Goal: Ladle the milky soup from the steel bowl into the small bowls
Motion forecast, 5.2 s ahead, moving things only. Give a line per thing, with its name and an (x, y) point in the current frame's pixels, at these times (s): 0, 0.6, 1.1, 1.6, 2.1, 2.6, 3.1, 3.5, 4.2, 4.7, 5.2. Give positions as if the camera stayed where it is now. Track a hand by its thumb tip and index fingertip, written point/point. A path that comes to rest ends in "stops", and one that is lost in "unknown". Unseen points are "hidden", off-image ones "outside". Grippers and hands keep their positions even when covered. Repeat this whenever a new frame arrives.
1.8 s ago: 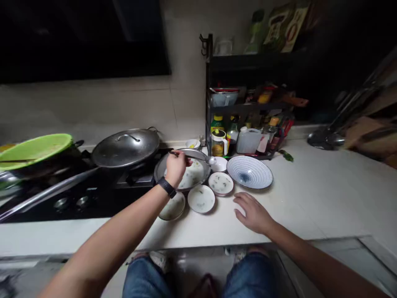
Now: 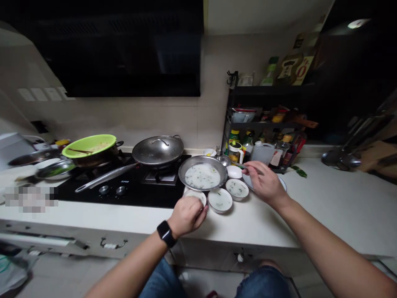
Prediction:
long-handled steel ladle: (238, 166) (256, 187) (255, 185) (260, 182) (235, 171) (221, 175) (256, 186) (258, 189) (246, 168) (217, 174) (250, 179)
left hand: (205, 207)/(202, 212) (181, 209)/(178, 221) (173, 199)/(176, 195) stops
right hand: (249, 169)/(241, 168) (271, 187)/(264, 187) (270, 178)/(267, 182) (278, 173)/(276, 176) (249, 160)/(246, 164) (230, 185)/(223, 181) (271, 188)/(264, 188) (276, 183)/(273, 185) (264, 161)/(262, 162) (222, 182)/(218, 181) (263, 183)/(257, 180)

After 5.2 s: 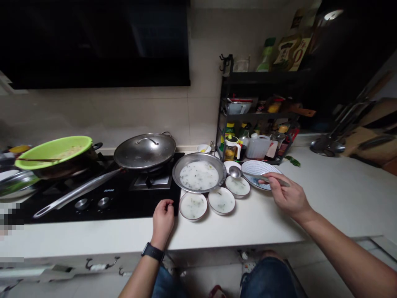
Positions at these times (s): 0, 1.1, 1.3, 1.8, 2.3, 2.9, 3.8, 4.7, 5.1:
long-handled steel ladle: (254, 176) (250, 169) (233, 167) (226, 173) (257, 185) (257, 175) (236, 171) (261, 180) (242, 166)
right hand: (269, 179)/(261, 177) (268, 161)/(266, 162) (246, 155)/(245, 160) (240, 181)/(232, 179) (272, 185)/(266, 184) (275, 165)/(275, 168) (247, 174)/(240, 171) (279, 172)/(278, 173) (259, 155)/(258, 157)

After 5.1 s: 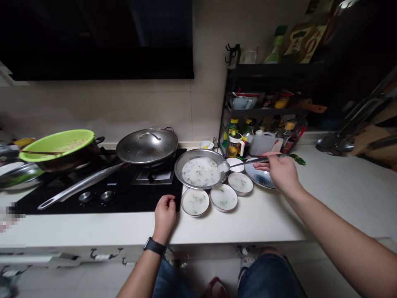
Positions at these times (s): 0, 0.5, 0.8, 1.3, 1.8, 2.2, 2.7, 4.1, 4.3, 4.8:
long-handled steel ladle: (246, 163) (217, 177) (245, 171) (264, 183) (265, 173) (232, 162) (223, 169) (264, 171) (253, 162) (222, 166)
right hand: (265, 152)/(263, 154) (225, 188)/(218, 186) (259, 177)/(251, 173) (280, 177)/(275, 180) (285, 163)/(284, 167) (248, 151)/(246, 155) (234, 183)/(226, 180) (284, 165)/(282, 165) (274, 153)/(272, 154) (229, 162)/(226, 164)

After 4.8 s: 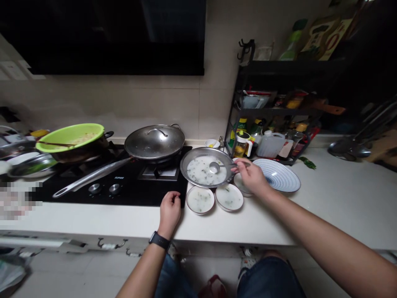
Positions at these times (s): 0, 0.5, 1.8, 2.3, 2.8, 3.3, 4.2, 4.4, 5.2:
long-handled steel ladle: (228, 166) (266, 171) (271, 167) (229, 164) (245, 168) (270, 186) (266, 164) (247, 161) (261, 170)
right hand: (237, 162)/(233, 163) (282, 177)/(273, 172) (293, 159)/(292, 160) (240, 155)/(238, 158) (256, 174)/(248, 171) (287, 183)/(281, 184) (290, 159)/(286, 157) (267, 152)/(265, 152) (277, 173)/(269, 170)

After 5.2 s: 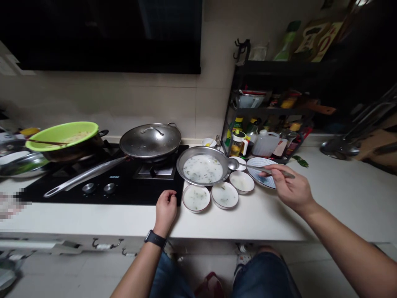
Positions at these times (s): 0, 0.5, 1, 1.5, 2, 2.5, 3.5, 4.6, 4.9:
long-handled steel ladle: (256, 168) (263, 182) (268, 176) (237, 161) (217, 169) (266, 179) (270, 178) (223, 164) (224, 164)
right hand: (271, 170)/(263, 168) (276, 177)/(275, 178) (289, 169)/(289, 170) (252, 149)/(253, 152) (225, 180)/(217, 178) (281, 179)/(274, 178) (291, 170)/(289, 172) (227, 170)/(221, 168) (226, 168)/(220, 166)

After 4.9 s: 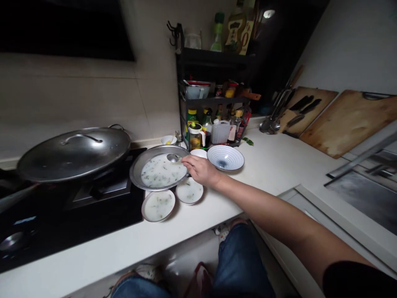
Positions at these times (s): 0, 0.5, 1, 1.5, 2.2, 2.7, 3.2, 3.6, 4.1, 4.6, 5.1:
long-handled steel ladle: (182, 161) (184, 160) (189, 162) (223, 165) (224, 162) (189, 156) (214, 161) (219, 169) (225, 162) (193, 154) (207, 160)
right hand: (184, 164)/(178, 163) (188, 162)/(181, 161) (195, 163)/(189, 162) (236, 164)/(231, 165) (239, 153)/(237, 153) (198, 144)/(198, 148) (225, 161)/(220, 159) (230, 165)/(227, 166) (238, 150)/(239, 152) (203, 141)/(204, 145) (217, 162)/(210, 160)

